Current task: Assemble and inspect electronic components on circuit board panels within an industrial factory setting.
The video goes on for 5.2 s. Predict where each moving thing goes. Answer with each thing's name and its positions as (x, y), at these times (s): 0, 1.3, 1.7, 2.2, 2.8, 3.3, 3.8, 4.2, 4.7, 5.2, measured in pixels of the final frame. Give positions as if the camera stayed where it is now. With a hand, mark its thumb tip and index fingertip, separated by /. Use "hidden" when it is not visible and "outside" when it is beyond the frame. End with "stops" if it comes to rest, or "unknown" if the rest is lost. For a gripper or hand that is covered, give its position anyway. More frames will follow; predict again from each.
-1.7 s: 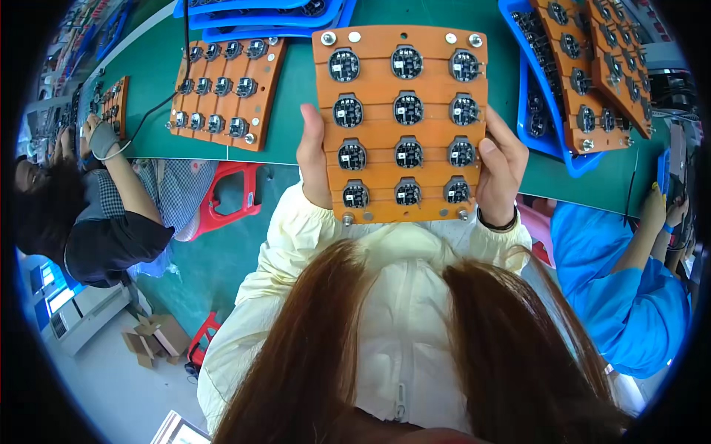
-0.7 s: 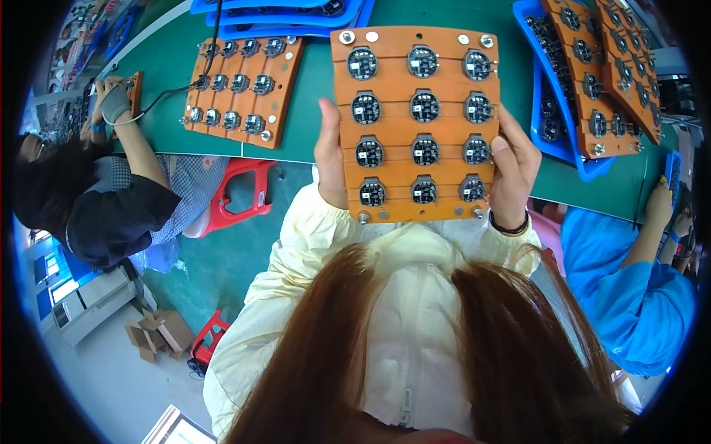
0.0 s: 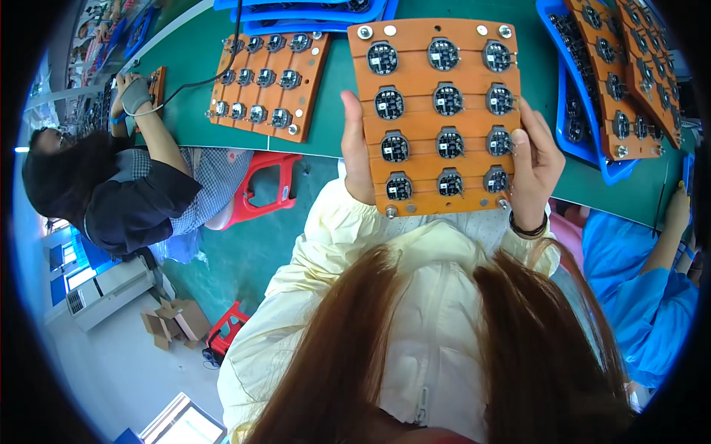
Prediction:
orange fixture panel with twelve components: (441, 118) (432, 114) (430, 112) (427, 112) (433, 111) stops
left hand: (339, 94)/(409, 75) (335, 94)/(388, 74) (335, 94)/(383, 74) (332, 96)/(379, 72) (340, 93)/(392, 71) (344, 94)/(397, 74) (345, 97)/(398, 78) stops

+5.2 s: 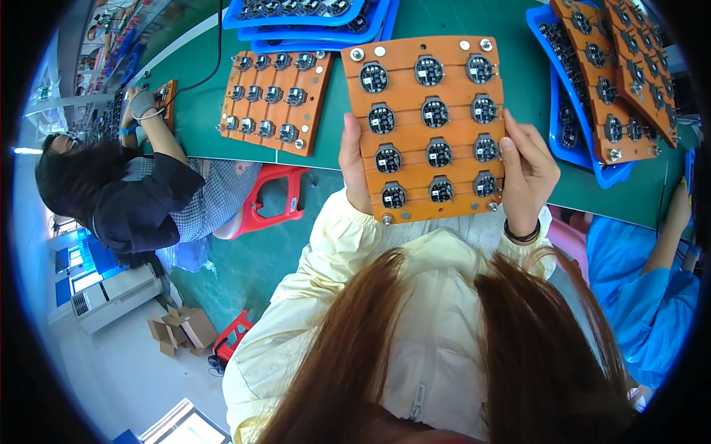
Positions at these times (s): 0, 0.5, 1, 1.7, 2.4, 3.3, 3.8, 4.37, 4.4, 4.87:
orange fixture panel with twelve components: (430, 130) (430, 132) (434, 144) (446, 174) (368, 201) (307, 143) (307, 111) (288, 84) (289, 83) (279, 88)
right hand: (504, 140)/(507, 115) (500, 139)/(502, 115) (501, 137)/(501, 112) (553, 118)/(517, 104) (450, 129)/(412, 127) (388, 163)/(390, 133) (365, 132)/(373, 117) (328, 105)/(348, 106) (329, 105)/(348, 105) (585, 151)/(593, 140)

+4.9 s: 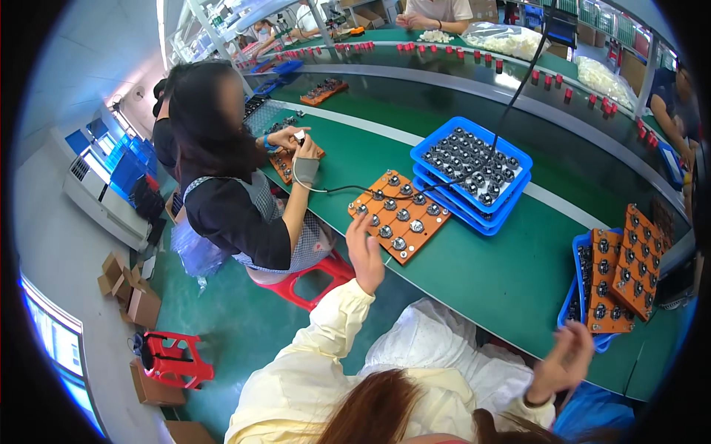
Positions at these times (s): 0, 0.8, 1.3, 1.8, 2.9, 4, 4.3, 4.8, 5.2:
orange fixture panel with twelve components: (638, 261) (636, 261) (635, 261) (631, 255) (501, 293) (498, 295) (496, 281) (491, 290) (496, 293)
left hand: (374, 235)/(370, 220) (513, 326)/(526, 305) (512, 322)/(523, 300) (505, 318)/(517, 299) (452, 345)/(483, 305) (383, 269)/(462, 266) (386, 267)/(443, 247) (416, 257)/(448, 241) (437, 222)/(488, 235)
right hand: (567, 330)/(575, 324) (651, 303)/(656, 295) (653, 283)/(646, 283) (649, 291)/(649, 280) (518, 338)/(520, 320) (551, 302)/(541, 285) (507, 330)/(530, 308) (496, 381)/(501, 326) (521, 348)/(526, 312)

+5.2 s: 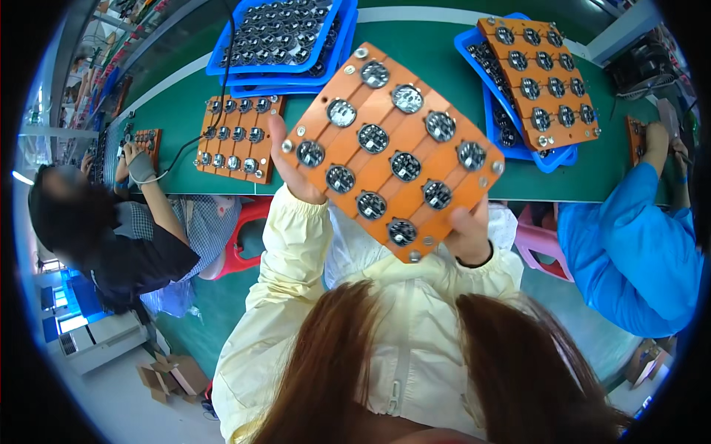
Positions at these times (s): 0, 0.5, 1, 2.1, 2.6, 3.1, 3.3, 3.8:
orange fixture panel with twelve components: (389, 153) (383, 139) (373, 151) (393, 160) (383, 152) stops
left hand: (268, 121)/(338, 94) (268, 114)/(343, 72) (273, 122)/(347, 80) unknown
right hand: (457, 211)/(444, 156) (404, 226)/(409, 186) (459, 234)/(445, 178) (459, 154)/(447, 150) (456, 157)/(444, 150) (454, 159)/(439, 151) stops

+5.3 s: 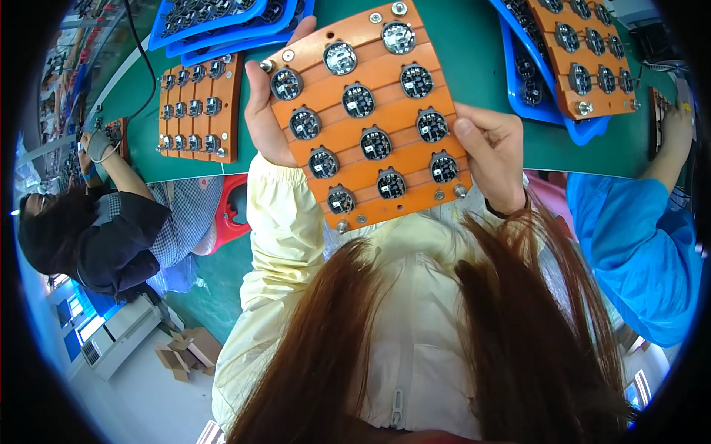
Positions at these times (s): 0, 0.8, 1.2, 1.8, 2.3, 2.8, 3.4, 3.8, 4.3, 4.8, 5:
orange fixture panel with twelve components: (364, 117) (369, 116) (367, 116) (370, 118) (370, 115) (373, 117) (372, 118) (374, 121) stops
right hand: (460, 117)/(435, 102) (456, 113)/(434, 100) (454, 114)/(436, 97) (455, 116)/(436, 100) (457, 119)/(441, 99) (460, 121)/(445, 101) (460, 121)/(447, 94) (459, 123)/(446, 99) (465, 126)/(454, 101) (467, 127)/(456, 102) (470, 128)/(460, 102)

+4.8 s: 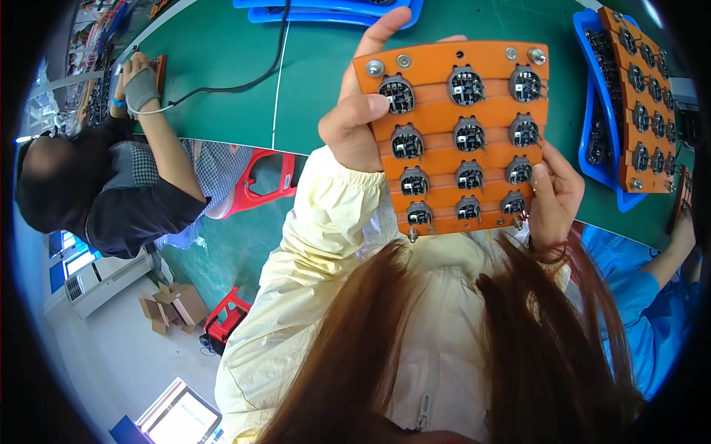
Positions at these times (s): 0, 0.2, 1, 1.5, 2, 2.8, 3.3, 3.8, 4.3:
orange fixture panel with twelve components: (464, 140) (468, 141) (479, 139) (475, 135) (475, 137) (472, 133) (470, 130) (464, 134) (470, 135)
left hand: (396, 104)/(410, 16) (403, 106)/(394, 9) (418, 118)/(362, 17) (412, 117)/(365, 19) (409, 112)/(370, 21) (399, 106)/(384, 15) (406, 82)/(385, 18) (395, 90)/(388, 23) (414, 91)/(389, 24)
right hand: (535, 166)/(529, 136) (538, 168)/(532, 138) (550, 181)/(553, 151) (548, 183)/(549, 150) (548, 183)/(547, 150) (546, 173)/(545, 143) (546, 169)/(542, 138) (541, 160)/(536, 132) (543, 171)/(539, 141)

